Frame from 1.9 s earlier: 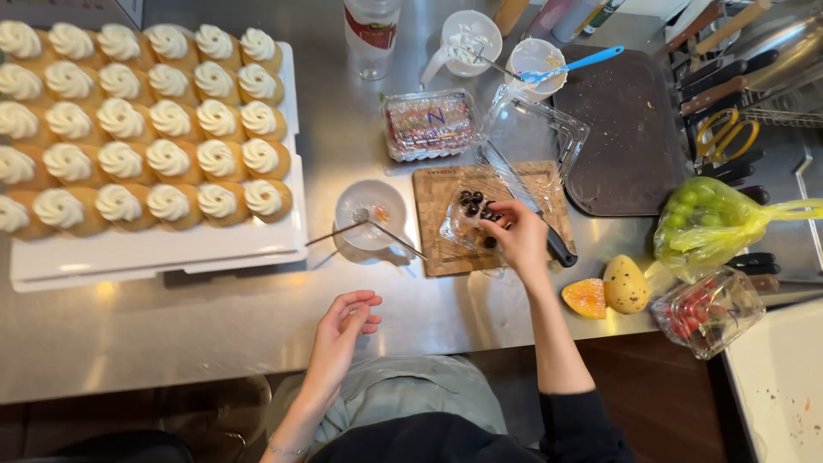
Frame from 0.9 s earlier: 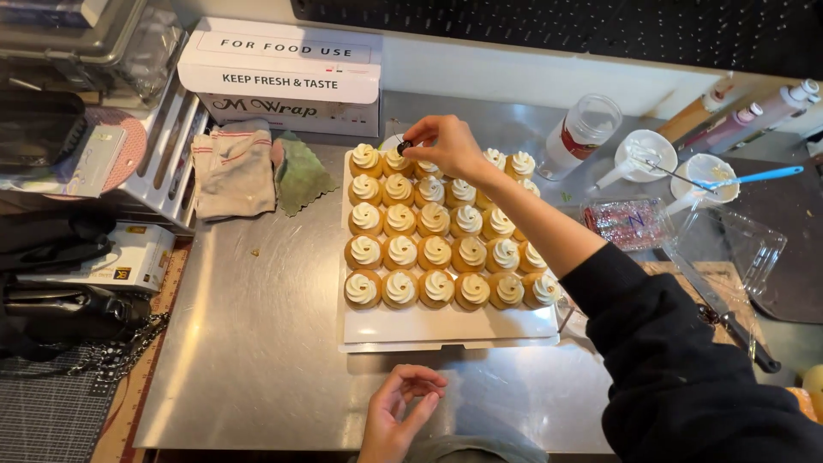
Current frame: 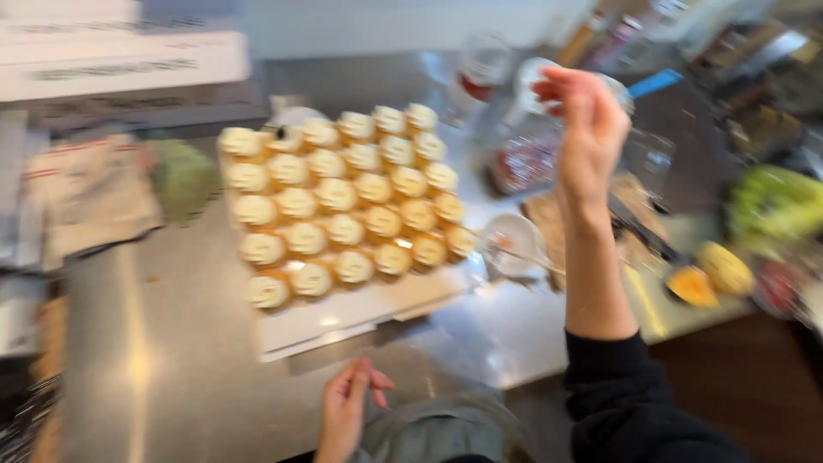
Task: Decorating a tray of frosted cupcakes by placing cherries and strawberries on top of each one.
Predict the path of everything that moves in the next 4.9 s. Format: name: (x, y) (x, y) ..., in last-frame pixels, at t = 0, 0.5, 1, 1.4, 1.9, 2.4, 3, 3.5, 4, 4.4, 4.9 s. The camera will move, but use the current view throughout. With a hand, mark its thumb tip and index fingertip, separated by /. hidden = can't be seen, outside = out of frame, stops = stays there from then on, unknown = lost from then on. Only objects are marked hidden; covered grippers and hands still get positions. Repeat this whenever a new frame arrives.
dark cherry: hidden hidden hidden (611, 236) (559, 173) (368, 135) (355, 156) stops
left hand: (364, 363)/(386, 384) (427, 346)/(437, 345) (437, 340)/(444, 336) (438, 338)/(445, 335) (402, 355)/(409, 347) (350, 376)/(360, 368) (346, 370)/(356, 363) (342, 371)/(351, 363) (399, 353)/(406, 349) (400, 354)/(404, 347) (446, 363)/(446, 356)
right hand: (575, 80)/(546, 74) (615, 237)/(613, 230) (575, 243)/(587, 226) (601, 241)/(612, 233) (566, 184)/(559, 169) (366, 144)/(367, 126) (354, 161)/(357, 151) (652, 130)/(644, 132) (565, 237)/(566, 213) (580, 233)/(592, 226) (612, 247)/(625, 248)

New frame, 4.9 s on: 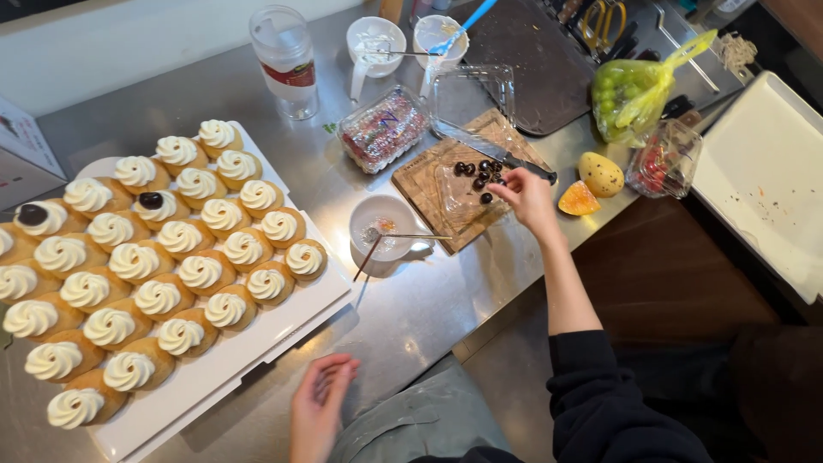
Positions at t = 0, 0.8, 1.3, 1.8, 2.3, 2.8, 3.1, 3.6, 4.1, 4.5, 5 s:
dark cherry: hidden hidden hidden hidden hidden hidden hidden hidden (480, 130) (293, 234) (197, 391)
dark cherry: hidden hidden (466, 173) (554, 126) (580, 140) (590, 139) (571, 146) (576, 152) (559, 154) (453, 177) (281, 296)
left hand: (347, 370)/(349, 361) (451, 172)/(455, 165) (460, 183)/(461, 183) (511, 148)/(506, 143) (482, 194)/(489, 176) (519, 170)/(514, 159) (460, 182)/(457, 176) (479, 164)/(470, 163) (487, 134)/(476, 119) (303, 242)/(244, 241) (171, 415)/(191, 364)
right hand: (486, 189)/(500, 184) (535, 171)/(524, 166) (474, 187)/(471, 184) (546, 135)/(548, 116) (575, 145)/(579, 129) (592, 140)/(591, 127) (577, 147)/(575, 139) (579, 153)/(579, 141) (562, 158)/(561, 146) (461, 184)/(452, 160) (288, 292)/(248, 294)

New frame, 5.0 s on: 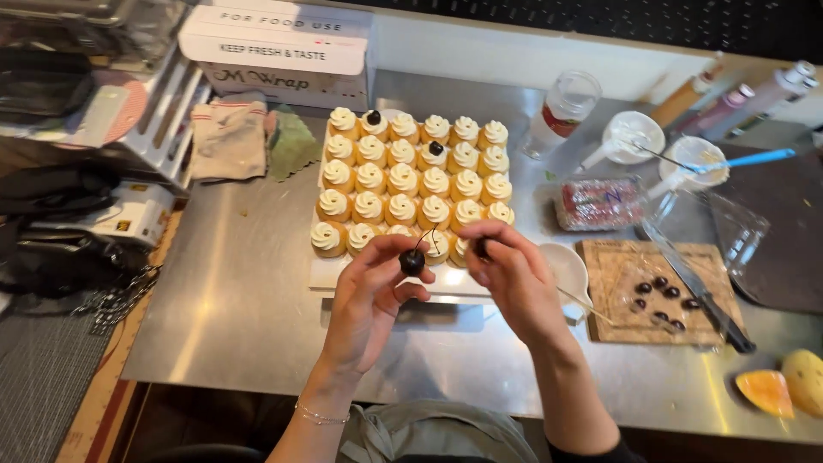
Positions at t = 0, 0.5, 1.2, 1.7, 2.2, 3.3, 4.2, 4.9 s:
dark cherry: (411, 261) (372, 272) (378, 302) (284, 172) (303, 143) (337, 165) stops
dark cherry: (482, 247) (447, 272) hidden hidden hidden (565, 202) (506, 181) (506, 181)
left hand: (395, 261)/(416, 243) (406, 266)/(410, 264) (414, 292)/(415, 307) (303, 175)/(304, 160) (308, 151)/(308, 133) (337, 168)/(317, 150) (254, 220)/(246, 214) (256, 252)/(273, 239)
right hand: (490, 247)/(461, 230) (412, 274)/(413, 261) (585, 205)/(579, 199) (585, 234)/(584, 218) (595, 244)/(597, 231) (571, 205)/(581, 196) (527, 184)/(538, 170) (691, 304)/(681, 290)

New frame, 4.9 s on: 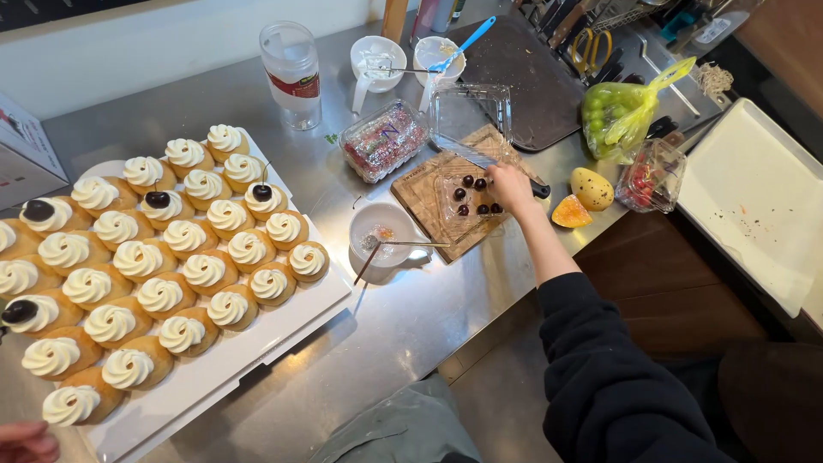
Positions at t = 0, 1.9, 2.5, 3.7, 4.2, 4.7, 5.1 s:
right hand: (497, 184)/(486, 176) (467, 173)/(475, 163) (457, 187)/(466, 182) (510, 160)/(500, 157) (534, 160)/(522, 157) (472, 224)/(475, 207) (515, 184)/(510, 164)

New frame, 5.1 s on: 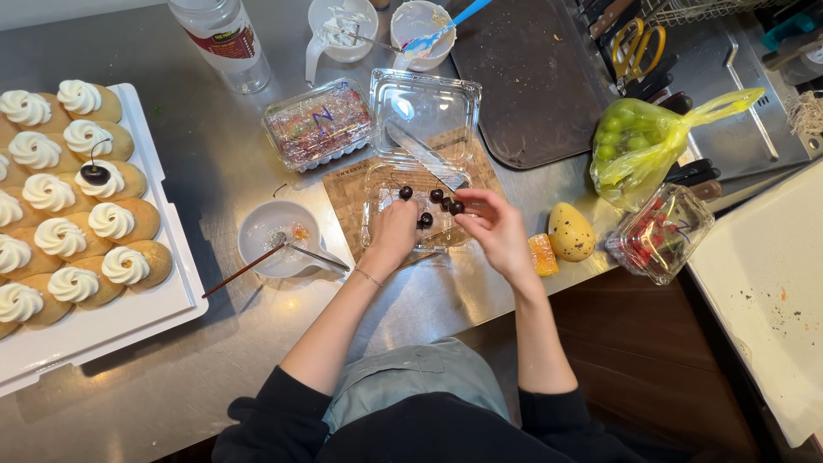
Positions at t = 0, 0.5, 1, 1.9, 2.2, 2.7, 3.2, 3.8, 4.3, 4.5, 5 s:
dark cherry: hidden hidden hidden hidden hidden hidden (435, 193) (279, 194) (81, 315) outside outside
dark cherry: (455, 207) (482, 192) (456, 200) (448, 199) (435, 192) (489, 188) (478, 200) hidden hidden hidden hidden
left hand: (420, 237)/(414, 223) (432, 216)/(428, 205) (456, 217)/(451, 194) (393, 220)/(393, 210) (400, 213)/(396, 195) (419, 219)/(417, 206) (430, 206)/(427, 194) (276, 208)/(287, 179) (81, 332)/(74, 308) outside outside
right hand: (456, 217)/(457, 191) (479, 197)/(492, 170) (464, 195)/(459, 181) (453, 210)/(451, 199) (451, 203)/(447, 189) (485, 189)/(490, 177) (468, 205)/(473, 188) (412, 206)/(412, 194) (115, 313)/(112, 283) (13, 303)/(18, 265) (5, 259)/(3, 240)

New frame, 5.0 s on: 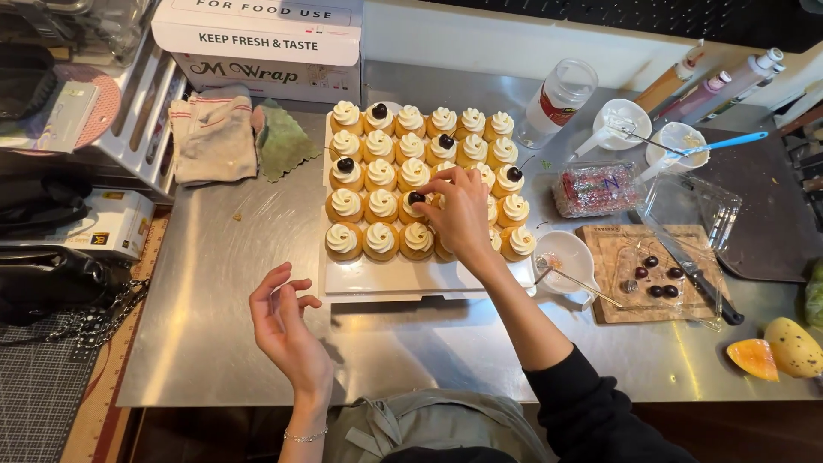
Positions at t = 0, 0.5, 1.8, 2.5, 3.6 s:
clear plastic clamshell cherry container: (653, 277) (653, 277) (654, 274) (656, 264) (678, 270)
left hand: (285, 289)/(288, 276) (262, 272)/(272, 253) (524, 312)/(497, 299) (598, 273)/(582, 261) (589, 281)/(586, 267)
right hand: (415, 206)/(420, 193) (622, 253)/(608, 225) (683, 289)/(685, 288) (650, 275)/(649, 257) (642, 266)/(645, 260)

